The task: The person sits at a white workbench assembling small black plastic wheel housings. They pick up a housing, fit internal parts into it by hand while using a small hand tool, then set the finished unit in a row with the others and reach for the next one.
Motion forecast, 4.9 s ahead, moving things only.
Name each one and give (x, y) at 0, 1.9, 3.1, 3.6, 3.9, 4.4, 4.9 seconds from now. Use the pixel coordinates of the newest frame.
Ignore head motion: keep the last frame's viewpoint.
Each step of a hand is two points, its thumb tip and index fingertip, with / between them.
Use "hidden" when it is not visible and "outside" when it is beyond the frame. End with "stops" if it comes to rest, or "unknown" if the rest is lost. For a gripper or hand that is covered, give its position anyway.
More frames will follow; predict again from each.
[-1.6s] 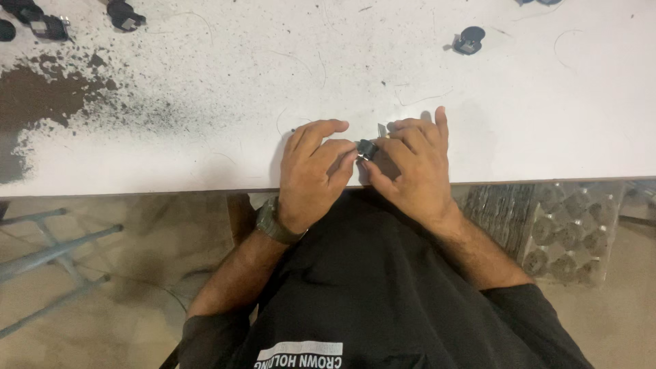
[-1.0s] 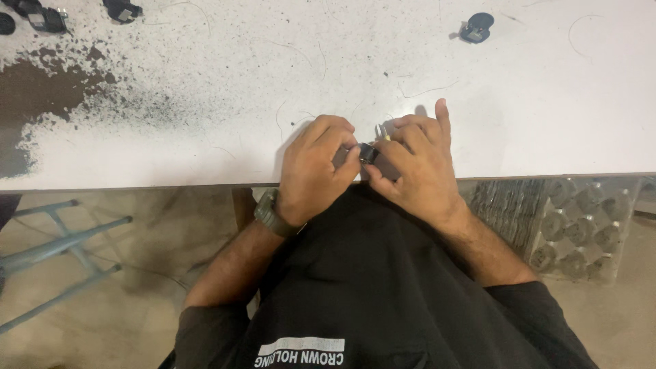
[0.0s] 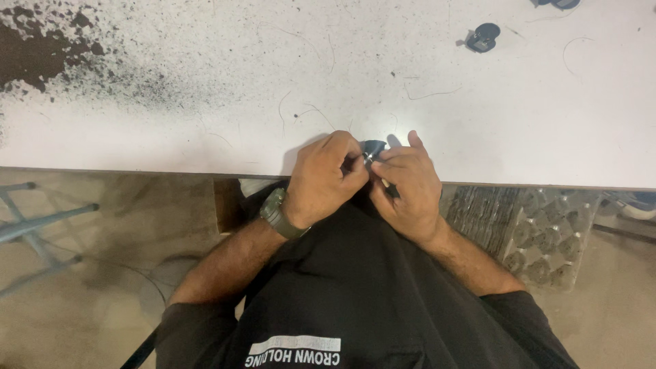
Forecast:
small black plastic bobbin: (373, 152) outside outside stops
small blade tool with taped handle: (384, 178) (414, 115) (433, 114) (410, 125) (400, 128) (417, 136) (414, 134)
black spoked wheel housing with metal hub: hidden outside outside outside outside outside (234, 73)
left hand: (360, 159)/(355, 153) outside (322, 222)/(322, 165) (257, 123)/(230, 84) (337, 40)/(330, 4) outside (254, 116)/(226, 20)
right hand: (377, 174)/(378, 169) (414, 121)/(413, 117) (429, 123)/(437, 118) (410, 134)/(412, 127) (400, 140)/(398, 136) (415, 145)/(414, 138) (412, 143)/(413, 138)

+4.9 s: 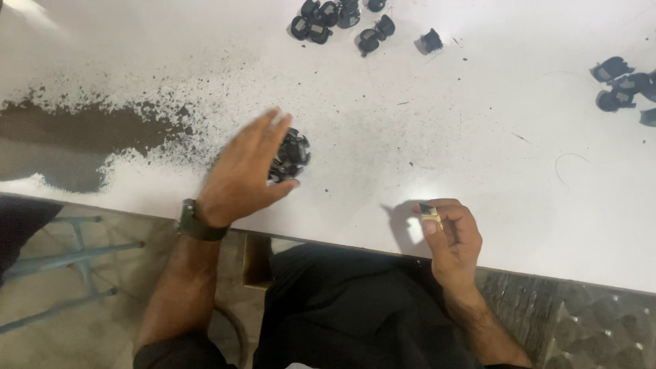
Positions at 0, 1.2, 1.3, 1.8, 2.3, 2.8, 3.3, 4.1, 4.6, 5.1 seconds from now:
small blade tool with taped handle: (430, 214) (409, 222) (409, 224) (412, 222) (413, 223) (407, 220) (414, 213) (414, 210) (406, 218) (405, 220)
black spoked wheel housing with metal hub: (282, 155) (386, 198) (385, 198) (383, 199) (380, 203) (377, 203) (385, 201) (383, 203) stops
left hand: (293, 186)/(282, 117) (387, 208)/(384, 197) (384, 208)/(383, 199) (388, 208)/(384, 202) (387, 203)/(383, 197) (384, 202)/(381, 195) (382, 201)/(377, 187) (377, 212)/(381, 202) (376, 201)/(374, 195) (376, 205)/(376, 196)
right hand: (428, 222)/(429, 218) (402, 220)/(410, 213) (402, 221)/(409, 213) (405, 220)/(411, 211) (407, 219)/(411, 212) (408, 219)/(407, 211) (407, 209)/(412, 203) (405, 210)/(409, 199) (398, 217)/(400, 206) (399, 217)/(401, 208)

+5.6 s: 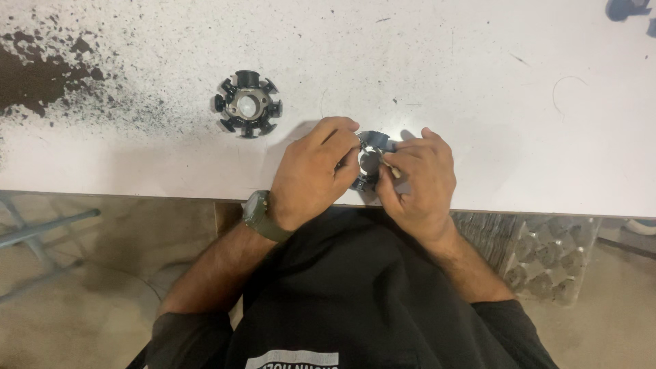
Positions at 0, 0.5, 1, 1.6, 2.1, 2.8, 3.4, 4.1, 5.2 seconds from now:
small blade tool with taped handle: (393, 169) (390, 171) (393, 172) (419, 161) (504, 117) (377, 170) (378, 171) (391, 172) (380, 159)
black spoked wheel housing with metal hub: (370, 161) (363, 163) (361, 163) (378, 164) (482, 121) (469, 128) stops
black spoked wheel housing with metal hub: (247, 104) (247, 104) (247, 104) (247, 104) (336, 158) (342, 160) stops
left hand: (353, 153)/(352, 145) (350, 158)/(349, 150) (351, 160)/(350, 152) (319, 145)/(309, 134) (352, 189)/(341, 105) (343, 162)/(340, 150) (345, 159)/(339, 154) (331, 155)/(321, 144) (340, 163)/(344, 153)
right hand: (383, 165)/(389, 156) (380, 166)/(388, 156) (383, 166)/(390, 160) (407, 154)/(413, 150) (500, 128)/(512, 121) (370, 169)/(371, 159) (372, 167)/(375, 159) (383, 167)/(391, 157) (371, 157)/(376, 147)

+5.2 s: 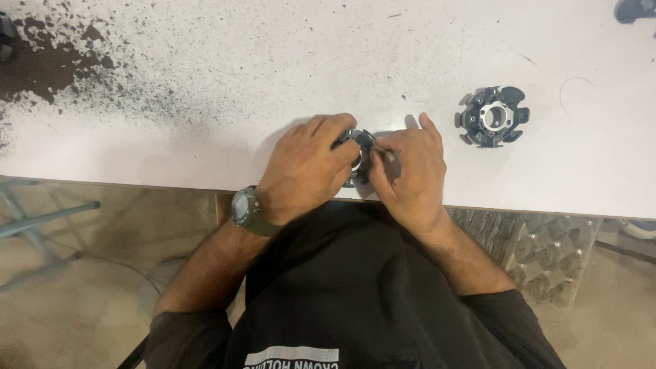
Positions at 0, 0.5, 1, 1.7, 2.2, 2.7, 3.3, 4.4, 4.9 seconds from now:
small blade tool with taped handle: (386, 155) (382, 171) (384, 174) (382, 173) (392, 166) (492, 126) (503, 131) (382, 152) (384, 156)
black spoked wheel housing with metal hub: (351, 157) (357, 166) (361, 167) (360, 168) (368, 164) (471, 125) (480, 128) stops
black spoked wheel housing with metal hub: hidden hidden hidden hidden hidden outside (318, 135) (352, 141) (353, 143)
left hand: (347, 158)/(351, 148) (347, 159)/(347, 148) (349, 162)/(351, 148) (355, 169)/(352, 158) (349, 163)/(347, 152) (76, 57)/outside (351, 164)/(320, 75) (356, 150)/(353, 140) (354, 139)/(349, 129)
right hand: (378, 153)/(383, 143) (374, 168)/(378, 161) (376, 169)/(380, 164) (376, 168)/(376, 164) (388, 160)/(389, 155) (487, 131)/(497, 129) (501, 138)/(514, 133) (374, 152)/(378, 141) (376, 154)/(380, 141)

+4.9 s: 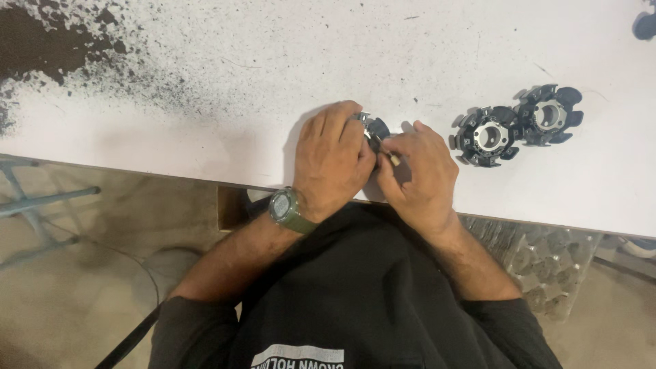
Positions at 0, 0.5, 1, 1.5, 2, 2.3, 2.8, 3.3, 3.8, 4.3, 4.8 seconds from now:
small blade tool with taped handle: (392, 158) (391, 158) (400, 153) (398, 153) (392, 159) (387, 161) (393, 168) (385, 169) (382, 163) (485, 139) (501, 141)
black spoked wheel housing with metal hub: (363, 142) (362, 145) (361, 146) (358, 146) (364, 151) (364, 154) (368, 158) (366, 158) (369, 157) (462, 138) (482, 137)
black spoked wheel housing with metal hub: hidden hidden hidden hidden hidden hidden hidden hidden hidden outside (324, 93)
left hand: (362, 139)/(358, 129) (358, 140)/(352, 129) (359, 135)/(358, 123) (356, 138)/(357, 123) (358, 139)/(357, 122) (355, 143)/(354, 132) (353, 153)/(356, 136) (354, 155)/(355, 140) (355, 156)/(357, 143) (274, 25)/outside (329, 127)/(343, 40)
right hand: (383, 155)/(389, 143) (385, 156)/(388, 146) (391, 151)/(400, 141) (389, 150)/(398, 140) (383, 157)/(389, 147) (379, 158)/(382, 152) (383, 163)/(388, 158) (378, 163)/(382, 157) (383, 160)/(382, 155) (477, 139)/(489, 136) (494, 141)/(507, 140)

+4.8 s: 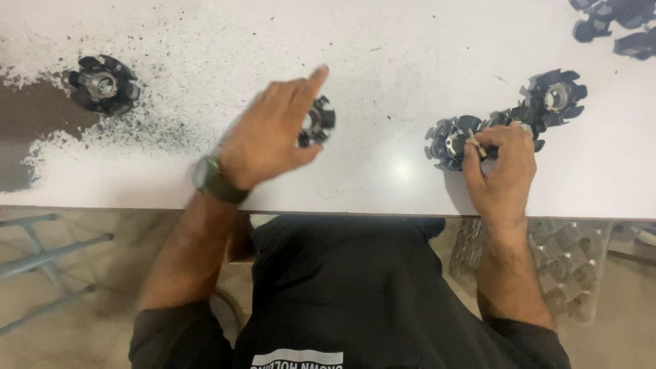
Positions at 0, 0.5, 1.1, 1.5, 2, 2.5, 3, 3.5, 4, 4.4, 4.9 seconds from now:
small blade tool with taped handle: (476, 145) (420, 180) (386, 183) (388, 182) (387, 185) (398, 176) (392, 184) (392, 189) (389, 187) stops
black spoked wheel housing with metal hub: (309, 121) (356, 166) (358, 167) (360, 168) (361, 171) (361, 172) (366, 176) stops
left hand: (317, 150)/(319, 74) (372, 185)/(373, 164) (358, 172)/(356, 163) (362, 168)/(357, 161) (360, 169)/(359, 157) (354, 164)/(356, 150) (359, 167)/(358, 153) (354, 176)/(352, 164) (357, 171)/(354, 158) stops
right hand: (470, 145)/(481, 143) (418, 179)/(429, 172) (378, 181)/(383, 170) (381, 181)/(386, 170) (382, 181)/(383, 175) (389, 171)/(396, 164) (384, 178)/(387, 171) (384, 183)/(387, 178) stops

